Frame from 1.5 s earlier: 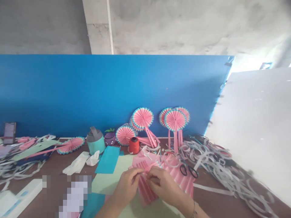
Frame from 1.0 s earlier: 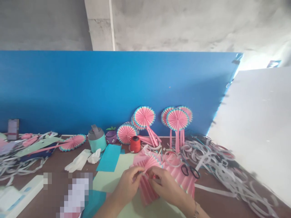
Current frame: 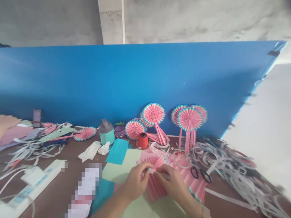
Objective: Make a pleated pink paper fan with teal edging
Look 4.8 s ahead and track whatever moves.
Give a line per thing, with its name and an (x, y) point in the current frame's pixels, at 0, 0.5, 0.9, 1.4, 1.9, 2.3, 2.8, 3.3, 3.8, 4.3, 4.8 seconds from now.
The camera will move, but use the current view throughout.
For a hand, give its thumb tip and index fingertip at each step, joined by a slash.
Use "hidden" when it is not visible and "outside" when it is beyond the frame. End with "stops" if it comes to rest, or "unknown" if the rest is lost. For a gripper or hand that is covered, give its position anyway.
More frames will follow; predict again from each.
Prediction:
pleated pink paper fan with teal edging: (157, 165) (156, 166) (157, 165) (159, 165) (152, 165) (153, 166) (152, 167) (151, 167) (150, 168) stops
short white tape strip: (151, 171) (150, 173) (150, 173) (149, 173) (150, 169) (150, 170) (149, 170) (153, 173) (151, 176) (152, 179) (152, 178)
left hand: (148, 172)/(154, 168) (149, 175)/(157, 173) (148, 174)/(156, 173) (148, 178)/(154, 167) (148, 172)/(150, 162) (150, 173)/(151, 169) (147, 173)/(151, 167) (151, 170)/(152, 167) (146, 173)/(150, 167) (147, 175)/(152, 167) (149, 175)/(154, 165)
right hand: (156, 172)/(158, 176) (155, 173)/(157, 178) (154, 173)/(156, 177) (156, 174)/(156, 177) (156, 171)/(157, 176) (155, 171)/(158, 177) (154, 173)/(158, 179) (153, 177)/(158, 183) (152, 182)/(155, 188) (153, 184)/(157, 190) (153, 183)/(157, 189)

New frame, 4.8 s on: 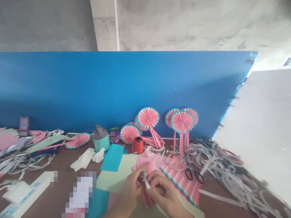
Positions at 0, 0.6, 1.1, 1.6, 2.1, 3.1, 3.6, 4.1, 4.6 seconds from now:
short white tape strip: (147, 184) (149, 180) (148, 181) (148, 182) (148, 183) (143, 188) (156, 159) (154, 162) (155, 162)
left hand: (145, 180)/(149, 170) (146, 178)/(148, 170) (143, 178)/(147, 170) (142, 175)/(147, 169) (144, 176)/(147, 173) (142, 168)/(143, 169) (145, 171)/(146, 171) (147, 175)/(146, 166) (143, 167)/(143, 168)
right hand: (149, 189)/(153, 195) (153, 185)/(155, 189) (151, 187)/(154, 190) (147, 188)/(150, 193) (150, 189)/(153, 194) (148, 194)/(147, 198) (157, 174)/(156, 165) (155, 176)/(155, 169) (159, 178)/(156, 168)

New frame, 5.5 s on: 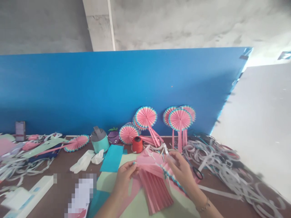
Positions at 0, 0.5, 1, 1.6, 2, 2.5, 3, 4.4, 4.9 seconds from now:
pleated pink paper fan with teal edging: (153, 170) (148, 170) (149, 171) (148, 170) (149, 169) (151, 168) (152, 167) (152, 175) (150, 176)
short white tape strip: (165, 149) (146, 174) (146, 174) (146, 173) (147, 174) (146, 172) (147, 171) (147, 176) (145, 174)
left hand: (139, 164)/(138, 163) (145, 170)/(142, 167) (144, 170)/(143, 167) (143, 171)/(143, 168) (146, 170)/(143, 167) (145, 170)/(144, 169) (144, 171)/(144, 170) (144, 171)/(142, 172) (139, 168)/(138, 170)
right hand: (165, 161)/(166, 159) (150, 176)/(153, 182) (150, 175)/(153, 181) (151, 175)/(153, 180) (150, 175)/(153, 181) (153, 173)/(153, 180) (153, 171)/(158, 179) (154, 174)/(157, 177) (154, 175)/(158, 177)

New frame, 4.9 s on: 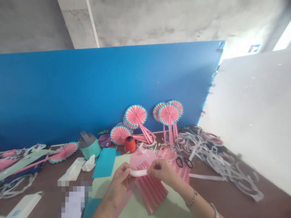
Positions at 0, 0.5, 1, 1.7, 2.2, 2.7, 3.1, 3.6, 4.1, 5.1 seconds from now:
pleated pink paper fan with teal edging: (144, 174) (143, 174) (143, 175) (153, 192) (146, 172) (148, 168) (147, 173) (148, 172) (147, 169) (150, 166)
short white tape strip: (139, 173) (137, 173) (137, 174) (149, 196) (141, 170) (144, 166) (146, 173) (145, 172) (145, 169) (159, 162)
left hand: (131, 169)/(131, 170) (128, 169)/(127, 169) (126, 170)/(125, 170) (135, 170)/(134, 172) (132, 165)/(131, 164) (130, 166)/(130, 164) (139, 174)/(137, 166) (137, 175)/(136, 182) (136, 173)/(136, 174) (142, 173)/(141, 170)
right hand: (148, 172)/(151, 173) (148, 171)/(153, 173) (147, 171)/(155, 173) (149, 166)/(143, 173) (152, 176)/(152, 179) (157, 167)/(155, 168) (155, 170)/(151, 172) (155, 168)/(150, 171) (156, 163)/(155, 164) (146, 174)/(143, 176)

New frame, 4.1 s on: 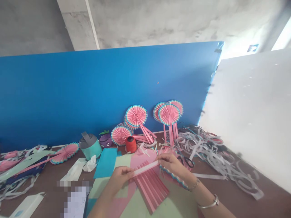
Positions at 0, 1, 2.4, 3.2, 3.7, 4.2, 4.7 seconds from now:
pleated pink paper fan with teal edging: (148, 169) (151, 166) (147, 162) stops
short white tape strip: (145, 168) (160, 162) (153, 159) (152, 160) hidden hidden hidden
left hand: (137, 173)/(137, 174) (143, 173)/(142, 170) (144, 175)/(144, 178) (142, 176)/(142, 179) (143, 178)/(144, 180) stops
right hand: (157, 162)/(156, 164) (147, 174)/(144, 175) (145, 174)/(145, 178) (147, 176)/(145, 180) (149, 178)/(145, 182) stops

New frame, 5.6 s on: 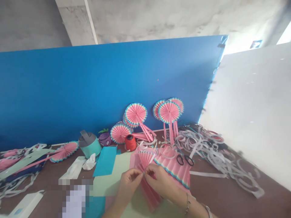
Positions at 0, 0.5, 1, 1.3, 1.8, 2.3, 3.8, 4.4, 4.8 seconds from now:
pleated pink paper fan with teal edging: (145, 160) (145, 160) (143, 161) (143, 161) (143, 161) (143, 160) (143, 161) (140, 161) (139, 162)

